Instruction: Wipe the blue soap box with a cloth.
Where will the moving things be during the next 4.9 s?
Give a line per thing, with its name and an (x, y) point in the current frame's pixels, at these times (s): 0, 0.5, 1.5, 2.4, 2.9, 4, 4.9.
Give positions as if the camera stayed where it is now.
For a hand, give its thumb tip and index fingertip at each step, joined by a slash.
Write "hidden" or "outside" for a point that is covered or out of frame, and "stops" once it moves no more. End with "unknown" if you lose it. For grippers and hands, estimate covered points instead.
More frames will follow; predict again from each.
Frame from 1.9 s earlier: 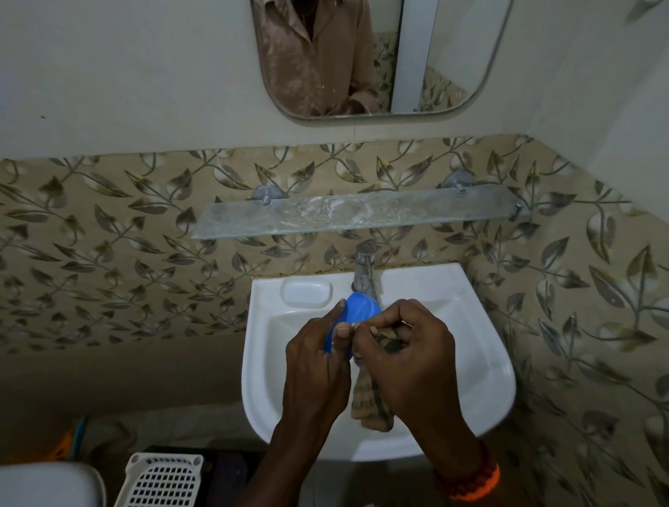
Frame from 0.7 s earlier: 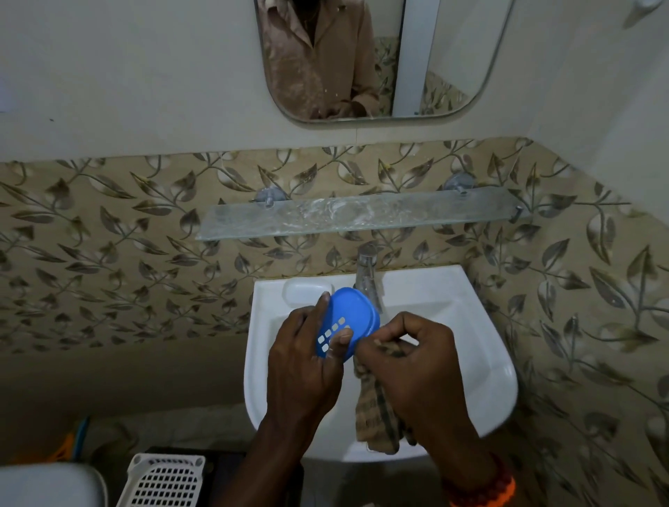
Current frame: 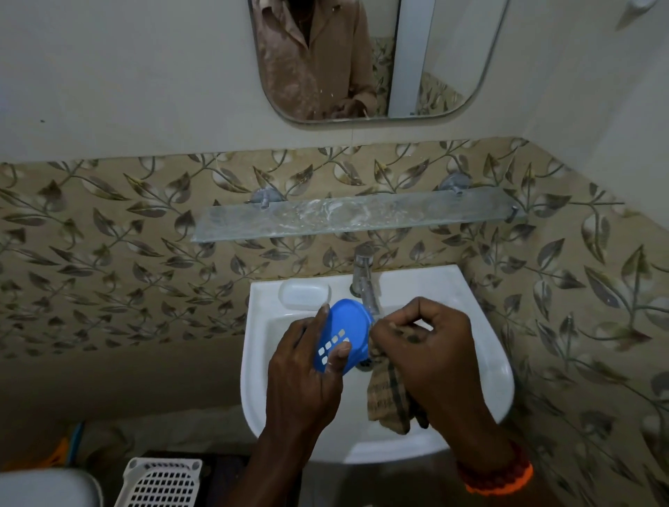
blue soap box: (343, 333) (337, 349) (341, 369) (330, 348) (325, 346) (336, 329) (344, 366)
brown checked cloth: (391, 389) (391, 400) (397, 394) (373, 436) (376, 428) (367, 429) (386, 404)
left hand: (341, 332)/(329, 311) (332, 344)/(325, 320) (323, 313)/(340, 324) (328, 304)/(339, 310) (318, 307)/(322, 308) (318, 307)/(338, 314) (331, 291)/(366, 338)
right hand: (376, 328)/(387, 330) (371, 337)/(382, 340) (372, 331)/(381, 319) (339, 373)/(353, 372) (347, 364)/(359, 364) (347, 368)/(362, 366) (353, 342)/(367, 344)

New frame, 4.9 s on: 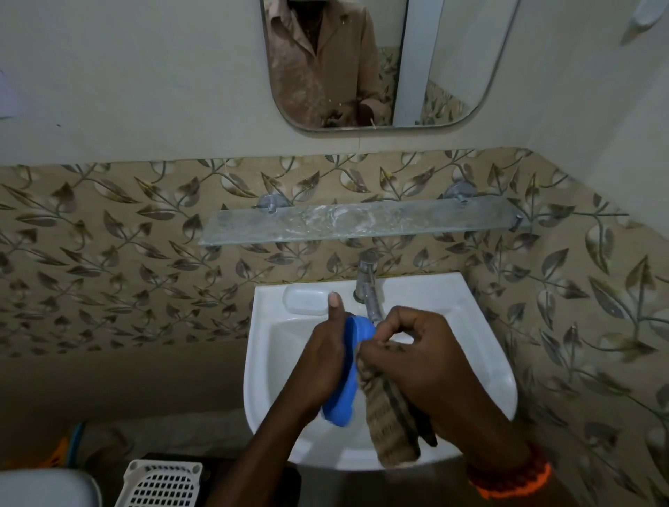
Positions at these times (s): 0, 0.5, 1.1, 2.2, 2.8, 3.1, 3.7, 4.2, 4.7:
blue soap box: (348, 371) (368, 381) (351, 381) (342, 378) (332, 370) (337, 363) (342, 363) (338, 363) (343, 367)
brown checked cloth: (390, 410) (416, 382) (405, 405) (372, 344) (360, 385) (366, 400) (376, 382) (367, 392) (371, 334)
left hand: (337, 296)/(370, 343) (348, 333)/(370, 322) (322, 321)/(371, 341) (338, 320)/(369, 337) (342, 316)/(369, 333) (333, 312)/(362, 323) (339, 309)/(365, 313) (331, 312)/(361, 314) (340, 316)/(366, 324)
right hand: (358, 347)/(372, 349) (397, 325)/(400, 314) (373, 348)/(373, 337) (353, 332)/(353, 325) (341, 345)/(356, 344) (348, 336)/(377, 336) (359, 324)/(391, 320) (346, 334)/(380, 327) (359, 318)/(375, 314)

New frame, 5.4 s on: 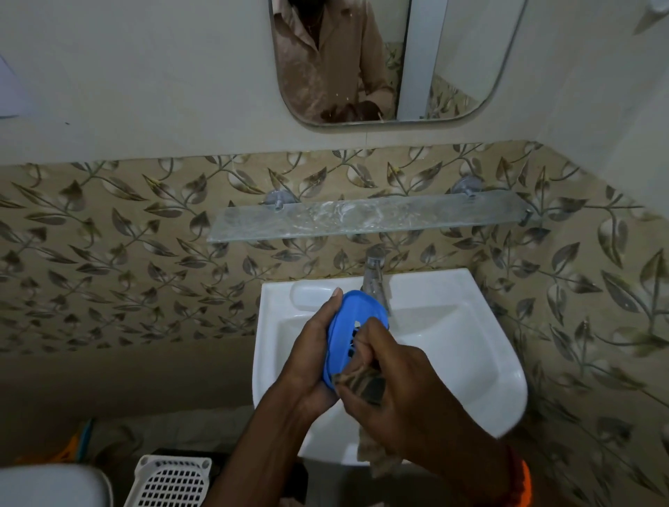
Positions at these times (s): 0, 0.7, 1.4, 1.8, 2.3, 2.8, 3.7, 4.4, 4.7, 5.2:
blue soap box: (349, 335) (352, 349) (354, 343) (349, 335) (349, 339) (346, 347) (362, 322) (370, 374) (372, 396) (373, 369)
brown checked cloth: (366, 389) (377, 337) (392, 349) (384, 391) (386, 393) (383, 423) (361, 433) (410, 385) (393, 353) (402, 381)
left hand: (348, 293)/(375, 317) (349, 296)/(381, 313) (348, 290)/(379, 308) (338, 286)/(375, 300) (338, 291)/(374, 306) (333, 297)/(368, 309) (350, 295)/(385, 322) (356, 321)/(390, 338) (362, 328)/(390, 344) (357, 317)/(391, 333)
right hand: (334, 385)/(347, 345) (357, 322)/(374, 314) (373, 310)/(377, 299) (370, 332)/(376, 323) (366, 331)/(372, 324) (370, 361)/(375, 362) (329, 376)/(346, 376) (401, 322)/(410, 331) (375, 321)/(378, 327) (398, 317)/(412, 328)

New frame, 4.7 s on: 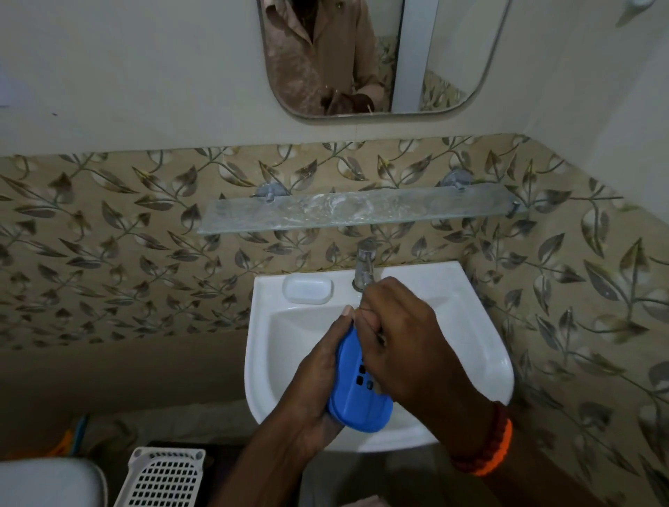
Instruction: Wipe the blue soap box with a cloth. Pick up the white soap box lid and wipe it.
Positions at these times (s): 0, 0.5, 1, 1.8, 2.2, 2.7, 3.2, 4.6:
blue soap box: (359, 382) (360, 356) (347, 334) (340, 302) (336, 330) (324, 338) (331, 341) (294, 358)
brown checked cloth: (378, 340) (387, 367) (362, 391) (343, 414) (360, 391) (388, 372) (381, 397) (346, 336)
left hand: (349, 316)/(377, 331) (345, 305)/(379, 321) (331, 290)/(368, 314) (332, 282)/(372, 307) (318, 279)/(359, 300) (329, 287)/(347, 307) (307, 297)/(348, 312) (301, 342)/(304, 345)
right hand: (362, 308)/(365, 314) (384, 305)/(397, 315) (332, 381)/(355, 383) (320, 336)/(330, 343) (356, 326)/(369, 336) (377, 317)/(390, 318) (362, 343)/(365, 326) (320, 298)/(319, 304)

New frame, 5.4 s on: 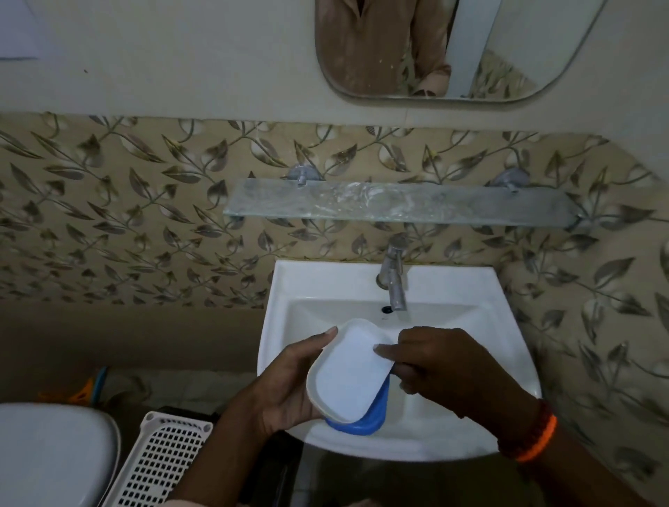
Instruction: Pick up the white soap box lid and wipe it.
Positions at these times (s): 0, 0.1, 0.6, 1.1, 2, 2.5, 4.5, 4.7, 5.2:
blue soap box: (366, 413) (374, 417) (386, 421) (381, 435) (408, 337) (401, 321) (402, 320) (392, 326) (364, 342)
brown checked cloth: (410, 379) (411, 380) (415, 383) (391, 360) (374, 439) (370, 422) (375, 424) (377, 398) (416, 366)
white soap box lid: (351, 370) (356, 371) (355, 376) (369, 392) (377, 338) (367, 322) (361, 333) (344, 372) (365, 390)
left hand: (343, 334)/(365, 342) (347, 335)/(374, 347) (349, 327)/(381, 346) (374, 327)/(383, 330) (360, 311)/(386, 321) (361, 316)/(396, 328) (360, 325)/(386, 325) (365, 321)/(385, 327) (394, 370)/(389, 349)
right hand: (401, 375)/(383, 353) (407, 371)/(388, 348) (403, 371)/(390, 343) (383, 379)/(384, 355) (360, 378)/(355, 390) (355, 344)/(348, 350) (358, 358)/(361, 354) (365, 322)/(362, 315) (393, 363)/(386, 322)

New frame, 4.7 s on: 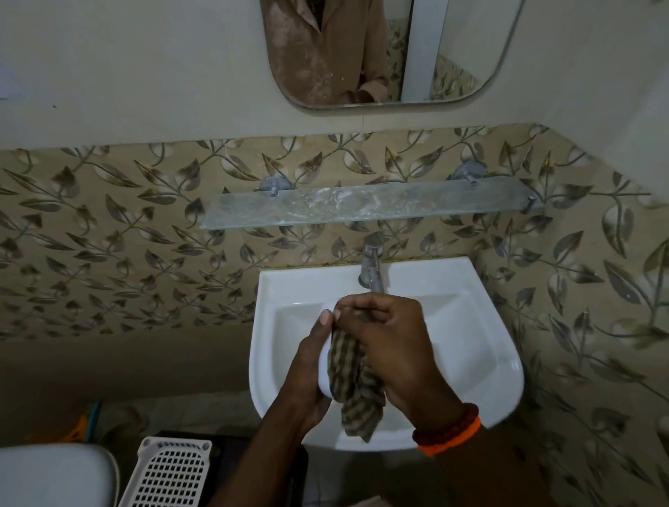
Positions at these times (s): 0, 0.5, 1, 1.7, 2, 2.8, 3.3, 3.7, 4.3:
blue soap box: (365, 315) (338, 331) (342, 337) (345, 301) (330, 303) (301, 303) (321, 305) (323, 305) (337, 309)
brown checked cloth: (354, 382) (388, 348) (401, 341) (363, 308) (401, 332) (410, 327) (406, 326) (389, 296) (373, 319)
white soap box lid: (325, 364) (340, 374) (350, 368) (356, 338) (359, 327) (353, 327) (353, 333) (353, 336) (351, 342)
left hand: (339, 313)/(362, 319) (365, 351)/(364, 337) (378, 363)/(373, 330) (365, 337)/(355, 318) (357, 330)/(342, 308) (335, 316)/(319, 306) (337, 341)/(332, 316) (340, 336)/(331, 311) (366, 340)/(349, 319)
right hand: (338, 313)/(334, 306) (367, 348)/(356, 311) (381, 338)/(381, 307) (364, 327)/(369, 304) (385, 316)/(391, 289) (392, 314)/(396, 291) (388, 312)/(394, 287) (398, 306)/(398, 281) (377, 327)/(382, 304)

